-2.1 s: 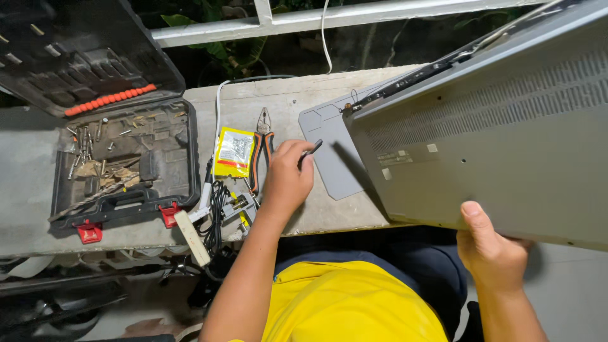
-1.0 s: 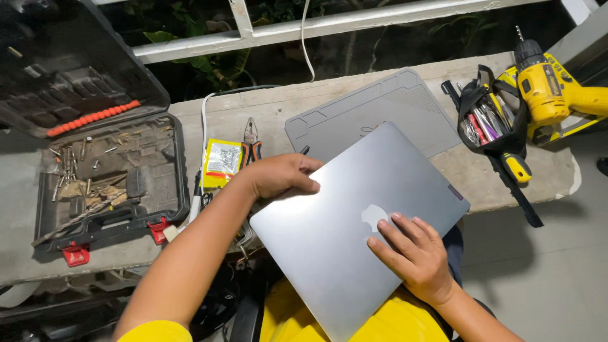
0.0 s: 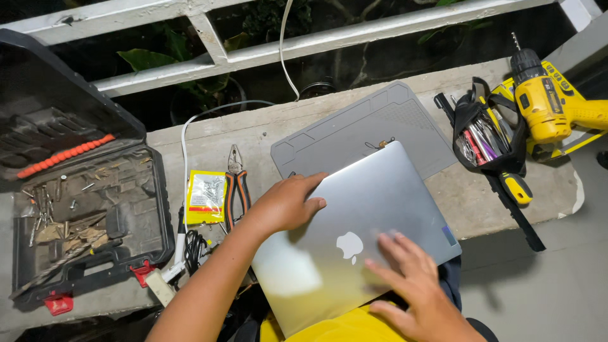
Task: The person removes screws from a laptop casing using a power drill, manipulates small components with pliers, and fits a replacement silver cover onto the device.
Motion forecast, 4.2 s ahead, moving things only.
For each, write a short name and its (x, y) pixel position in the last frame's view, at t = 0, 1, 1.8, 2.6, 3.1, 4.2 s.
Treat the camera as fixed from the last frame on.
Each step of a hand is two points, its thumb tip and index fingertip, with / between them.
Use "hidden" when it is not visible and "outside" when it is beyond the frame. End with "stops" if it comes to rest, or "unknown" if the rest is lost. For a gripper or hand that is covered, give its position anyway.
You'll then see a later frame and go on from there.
silver laptop: (353, 237) (363, 250) (364, 249) (360, 240) (361, 237) (364, 249)
small black-handled screwdriver: (292, 175) (295, 176) (300, 175) (185, 159) hidden (209, 180)
orange and black pliers: (236, 185) (236, 185) (236, 185) (236, 185) (236, 174) (353, 151)
left hand: (322, 202)/(334, 177) (328, 210)/(327, 187) (298, 182)/(300, 172) (183, 164)/(186, 145) (229, 163)/(226, 159) (339, 155)/(353, 143)
right hand: (369, 310)/(358, 270) (400, 265)/(397, 244) (387, 235)/(391, 213) (397, 266)/(401, 250) (400, 263)/(399, 250) (406, 271)/(400, 249)

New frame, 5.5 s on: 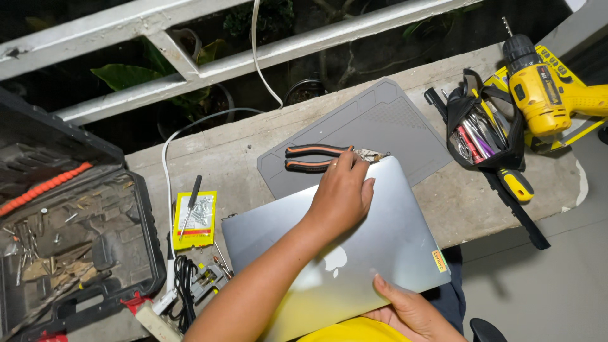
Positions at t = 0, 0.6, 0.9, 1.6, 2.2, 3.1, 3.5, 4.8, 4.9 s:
silver laptop: (342, 249) (343, 248) (341, 249) (343, 253) (345, 253) outside outside outside outside
left hand: (371, 183)/(366, 171) (378, 181)/(373, 164) (374, 166)/(370, 163) (376, 155)/(384, 161) (384, 160)/(384, 166) outside outside outside outside
right hand: (378, 277)/(355, 270) (398, 277)/(386, 255) (402, 289)/(381, 284) (395, 296)/(389, 289) (390, 288)/(380, 276) (407, 302)/(396, 295) (404, 315)/(397, 307) (407, 298)/(400, 291) (403, 294)/(399, 289)

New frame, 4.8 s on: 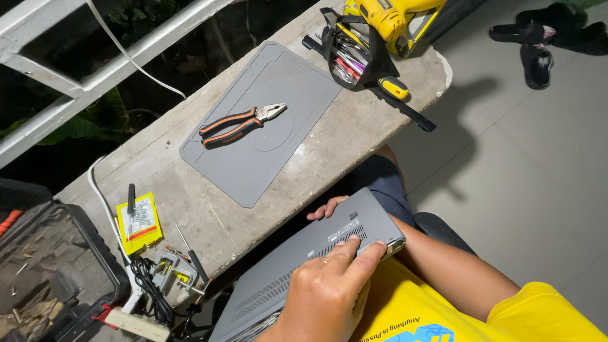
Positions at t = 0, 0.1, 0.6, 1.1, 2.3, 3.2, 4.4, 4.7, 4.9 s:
silver laptop: (309, 261) (309, 261) (295, 264) (296, 272) (252, 195) (258, 194) (256, 192) (298, 149) (304, 150)
left hand: (363, 266)/(381, 244) (361, 266)/(379, 246) (349, 261)/(362, 242) (355, 263)/(366, 255) (264, 116)/(266, 102) (258, 123)/(253, 112) (271, 132)/(258, 117) (286, 120)/(265, 103) (306, 129)/(288, 108)
right hand: (340, 216)/(334, 214) (339, 216)/(334, 212) (368, 215)/(365, 176) (380, 260)/(366, 249) (323, 174)/(327, 165) (325, 181)/(332, 147) (361, 111)/(358, 95) (397, 25)/(394, 7) (416, 1)/outside

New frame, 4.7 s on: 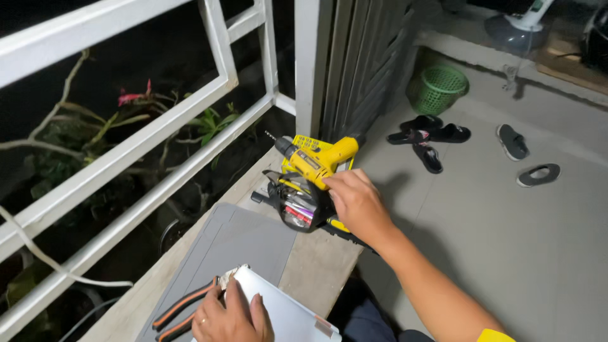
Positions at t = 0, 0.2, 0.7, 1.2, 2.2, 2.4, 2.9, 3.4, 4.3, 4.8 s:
silver laptop: (275, 318) (280, 313) (265, 325) outside outside stops
yellow cordless drill: (315, 161) (313, 161) (308, 164) (315, 185) (292, 222) (292, 224) (290, 225) (275, 229) (273, 231) (273, 241)
left hand: (258, 291)/(231, 276) (278, 290)/(255, 272) (282, 292)/(264, 275) (263, 305)/(254, 300) (251, 311)/(223, 297) stops
right hand: (334, 190)/(328, 179) (341, 168)/(321, 158) (334, 166)/(309, 149) (325, 214)/(302, 185) (287, 261)/(281, 238) (288, 261)/(279, 238) (285, 262)/(274, 240) (272, 261)/(262, 246) (267, 262)/(263, 245) (268, 266)/(277, 256)

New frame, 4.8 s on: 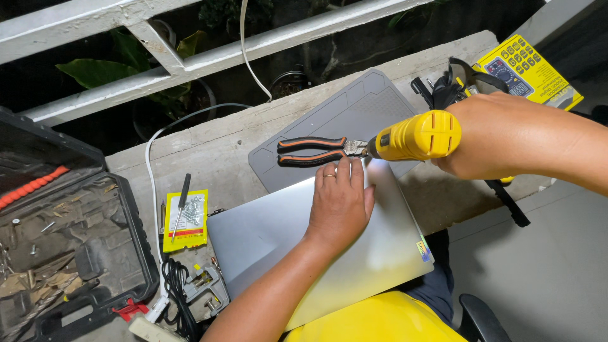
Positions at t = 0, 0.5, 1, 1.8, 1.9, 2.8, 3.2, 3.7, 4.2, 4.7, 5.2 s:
yellow cordless drill: (418, 138) (429, 127) (414, 149) (415, 141) (416, 139) (412, 137) (408, 148) (412, 138) (401, 143) (418, 133) (407, 142)
right hand: (442, 156)/(447, 153) (444, 155)/(436, 135) (460, 165)/(448, 160) (446, 156)/(456, 158) (441, 156)/(451, 156) (440, 151)/(454, 154) (450, 158)/(441, 160) (442, 154)/(454, 153) (449, 152)/(449, 154) (444, 150)/(451, 148) (450, 154)/(449, 155)

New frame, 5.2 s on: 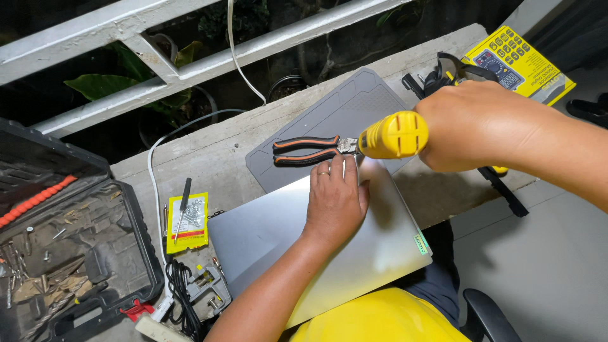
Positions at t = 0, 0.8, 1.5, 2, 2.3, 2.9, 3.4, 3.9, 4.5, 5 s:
yellow cordless drill: (393, 136) (394, 125) (382, 139) (399, 121) (381, 133) (394, 130) (407, 123) (390, 133) (424, 130) (464, 97)
right hand: (434, 145)/(435, 146) (435, 139)/(432, 133) (435, 140)/(430, 145) (430, 139)/(425, 128) (429, 136)/(427, 136) (436, 142)/(437, 139) (433, 144)/(432, 132) (435, 142)/(435, 142) (436, 158)/(442, 141) (459, 128)/(430, 89)

